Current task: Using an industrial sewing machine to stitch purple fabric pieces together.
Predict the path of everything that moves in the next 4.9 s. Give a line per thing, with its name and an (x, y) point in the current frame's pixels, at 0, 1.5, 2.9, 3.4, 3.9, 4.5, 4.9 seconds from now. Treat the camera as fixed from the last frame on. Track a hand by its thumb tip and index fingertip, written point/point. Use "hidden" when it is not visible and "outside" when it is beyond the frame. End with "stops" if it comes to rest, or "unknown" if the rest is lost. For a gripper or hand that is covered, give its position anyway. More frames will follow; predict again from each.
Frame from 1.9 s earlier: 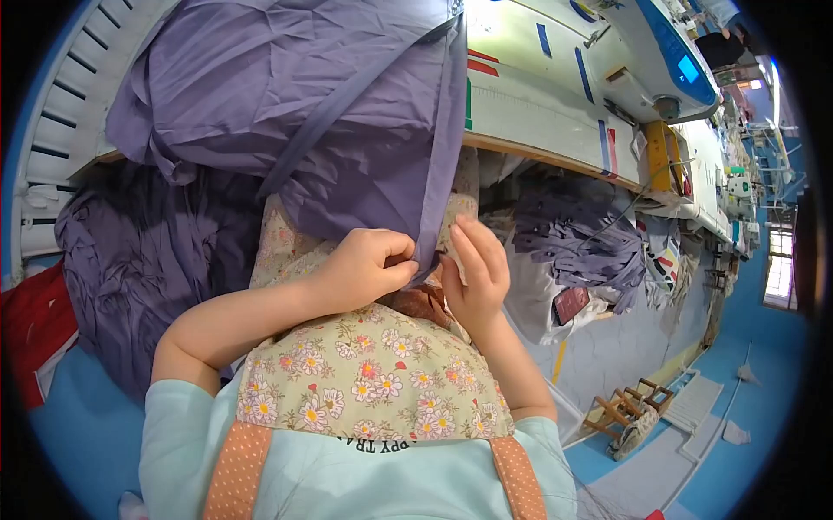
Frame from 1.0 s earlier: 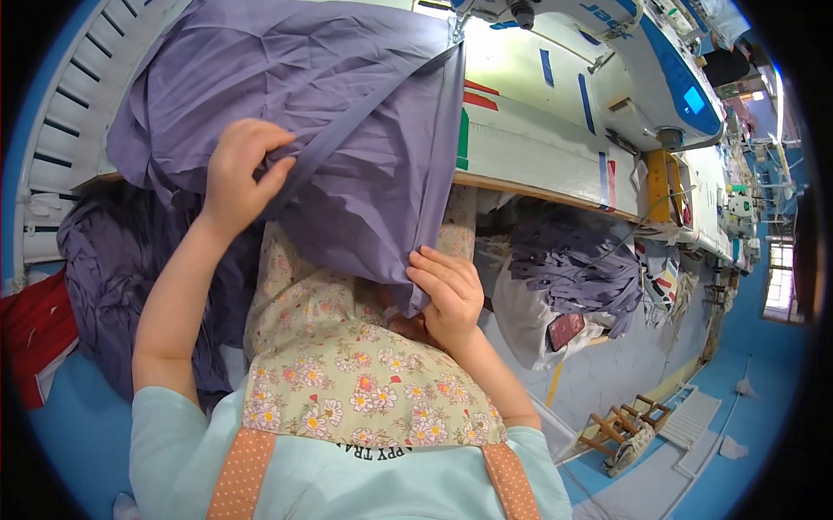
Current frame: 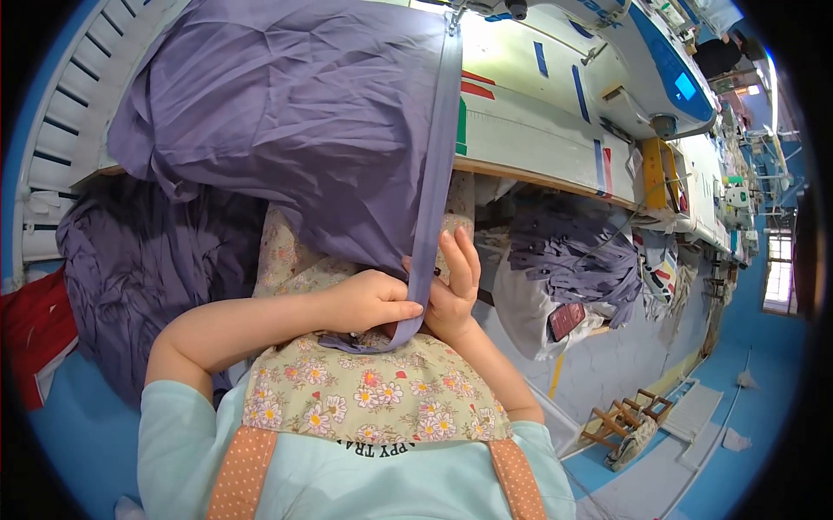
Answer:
large purple garment panel: (306, 117) (329, 81) (354, 50) (359, 44) (354, 40) (352, 31) (350, 30)
purple zipper strip: (432, 208) (452, 138) (458, 73) (458, 65) (456, 78) (452, 74) (446, 56)
left hand: (418, 311)/(403, 325) (279, 85)/(289, 46) outside outside (343, 150)/(352, 124) (433, 163)/(449, 137) (396, 98)/(403, 88)
right hand: (415, 274)/(417, 258) (438, 246)/(433, 231) (463, 101)/(457, 88) (471, 75)/(453, 62) (465, 111)/(470, 79) (462, 148)/(465, 134) (461, 156)/(468, 150)

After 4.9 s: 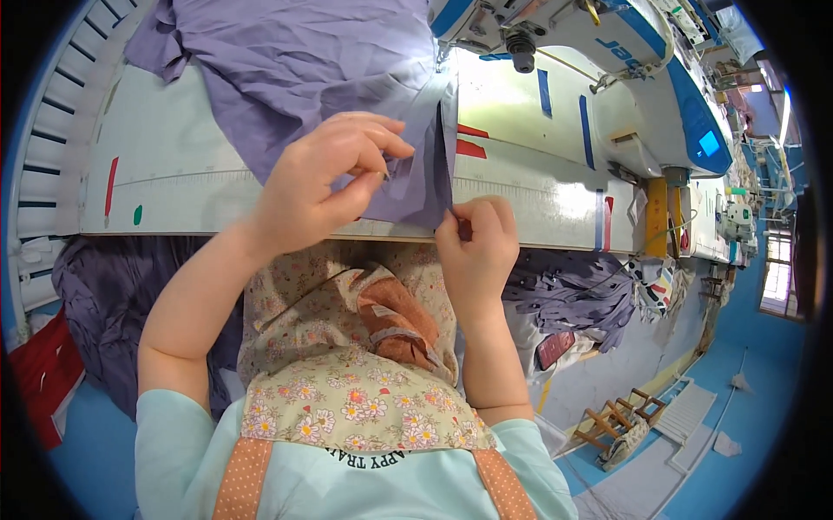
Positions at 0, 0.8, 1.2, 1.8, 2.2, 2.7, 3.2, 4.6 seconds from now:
left hand: (370, 178)/(376, 170) (377, 220)/(403, 206) (375, 223)/(402, 208) (380, 219)/(389, 207) (386, 229)/(398, 215) (403, 206)/(403, 202) (352, 201)/(385, 192) (415, 194)/(425, 189)
right hand: (448, 219)/(456, 215) (430, 226)/(430, 219) (430, 232)/(425, 209) (431, 244)/(422, 204) (422, 246)/(418, 204) (421, 236)/(416, 201) (429, 228)/(420, 207) (423, 221)/(417, 211)

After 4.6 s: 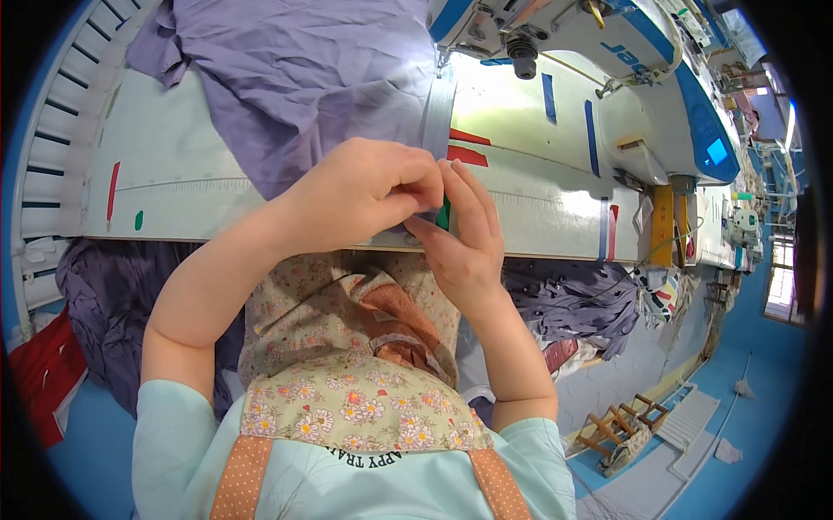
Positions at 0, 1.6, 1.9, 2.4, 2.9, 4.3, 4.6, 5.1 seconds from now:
large purple garment panel: (319, 75) (319, 77) (317, 76) (317, 74) (316, 70) (308, 48) (303, 44) (302, 43)
purple zipper strip: (436, 120) (438, 126) (437, 123) (439, 127) (439, 119) (448, 99) (447, 96) (439, 93)
left hand: (414, 204)/(423, 199) (413, 210)/(418, 208) (410, 217)/(420, 214) (396, 177)/(417, 161) (396, 193)/(433, 166) (405, 147)/(443, 118) (404, 141)/(436, 127) (409, 137)/(418, 116)
right hand: (423, 230)/(417, 220) (421, 237)/(418, 223) (423, 231)/(426, 223) (426, 236)/(415, 217) (421, 239)/(411, 224) (445, 176)/(437, 157) (440, 169)/(434, 144) (472, 122)/(453, 92)

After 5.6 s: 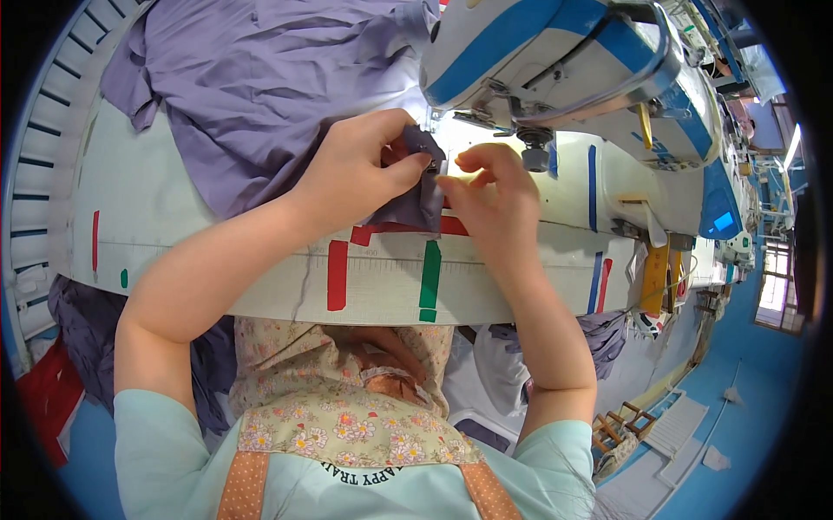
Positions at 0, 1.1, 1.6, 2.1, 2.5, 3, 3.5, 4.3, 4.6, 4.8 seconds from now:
large purple garment panel: (280, 84) (280, 81) (277, 81) (275, 88) (277, 97) (282, 102) (284, 107) (279, 108) stops
purple zipper strip: (427, 140) (435, 149) (438, 150) (441, 154) (442, 155) (448, 152) (443, 147) (441, 156) stops
left hand: (419, 162)/(413, 151) (412, 179)/(416, 172) (416, 200)/(425, 195) (420, 211)/(424, 207) (420, 212)/(422, 206) (422, 211)/(424, 206) (423, 212)/(425, 207) (407, 188)/(413, 176) (409, 194)/(414, 181) (411, 198)/(413, 184)
right hand: (442, 178)/(464, 155) (446, 174)/(457, 156) (455, 161)/(453, 153) (455, 133)/(460, 120) (450, 132)/(464, 121) (466, 133)/(474, 128) (475, 94)/(478, 85) (433, 226)/(437, 214) (440, 226)/(446, 214) (437, 223)/(445, 211)

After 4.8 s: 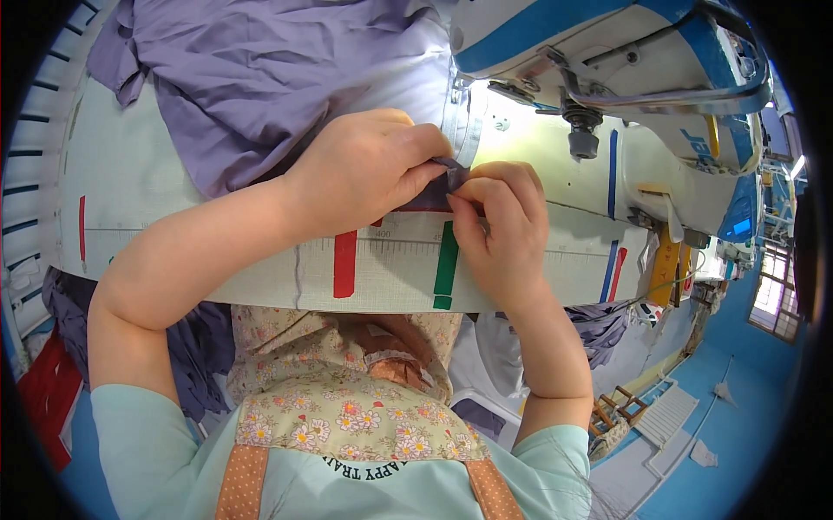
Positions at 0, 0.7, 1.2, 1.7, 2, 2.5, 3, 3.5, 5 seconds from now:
left hand: (427, 174)/(430, 158) (423, 186)/(439, 178) (400, 209)/(420, 200) (398, 209)/(428, 189) (402, 208)/(427, 191) (385, 213)/(419, 205) (384, 214)/(417, 207) (388, 217)/(425, 204) (394, 208)/(426, 197)
right hand: (453, 202)/(464, 190) (440, 233)/(432, 216) (453, 212)/(449, 194) (468, 191)/(467, 184) (475, 190)/(472, 183) (460, 209)/(456, 198) (458, 222)/(451, 201) (454, 220)/(446, 197) (459, 214)/(455, 195)

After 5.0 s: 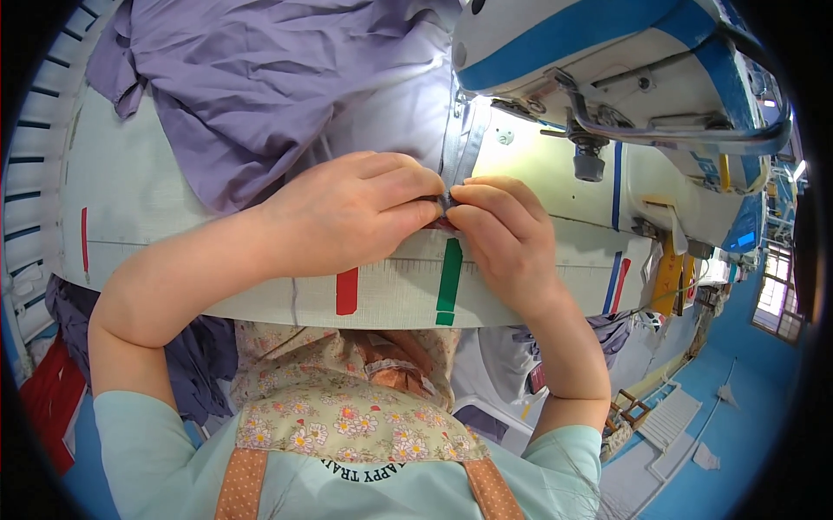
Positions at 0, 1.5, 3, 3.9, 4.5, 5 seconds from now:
large purple garment panel: (276, 81) (280, 58) (276, 57) (189, 148) (116, 332) (157, 398)
purple zipper strip: (459, 149) (460, 124) (457, 56) hidden hidden hidden
left hand: (396, 223)/(429, 212) (399, 183)/(445, 179) (426, 119)/(438, 97) (164, 301)/(166, 278) (115, 420)/(109, 413) (115, 498)/(107, 490)
right hand: (461, 229)/(457, 210) (480, 199)/(462, 169) (535, 142)/(542, 135) (267, 283)/(257, 277) (208, 366)/(162, 344) (138, 318)/(121, 312)

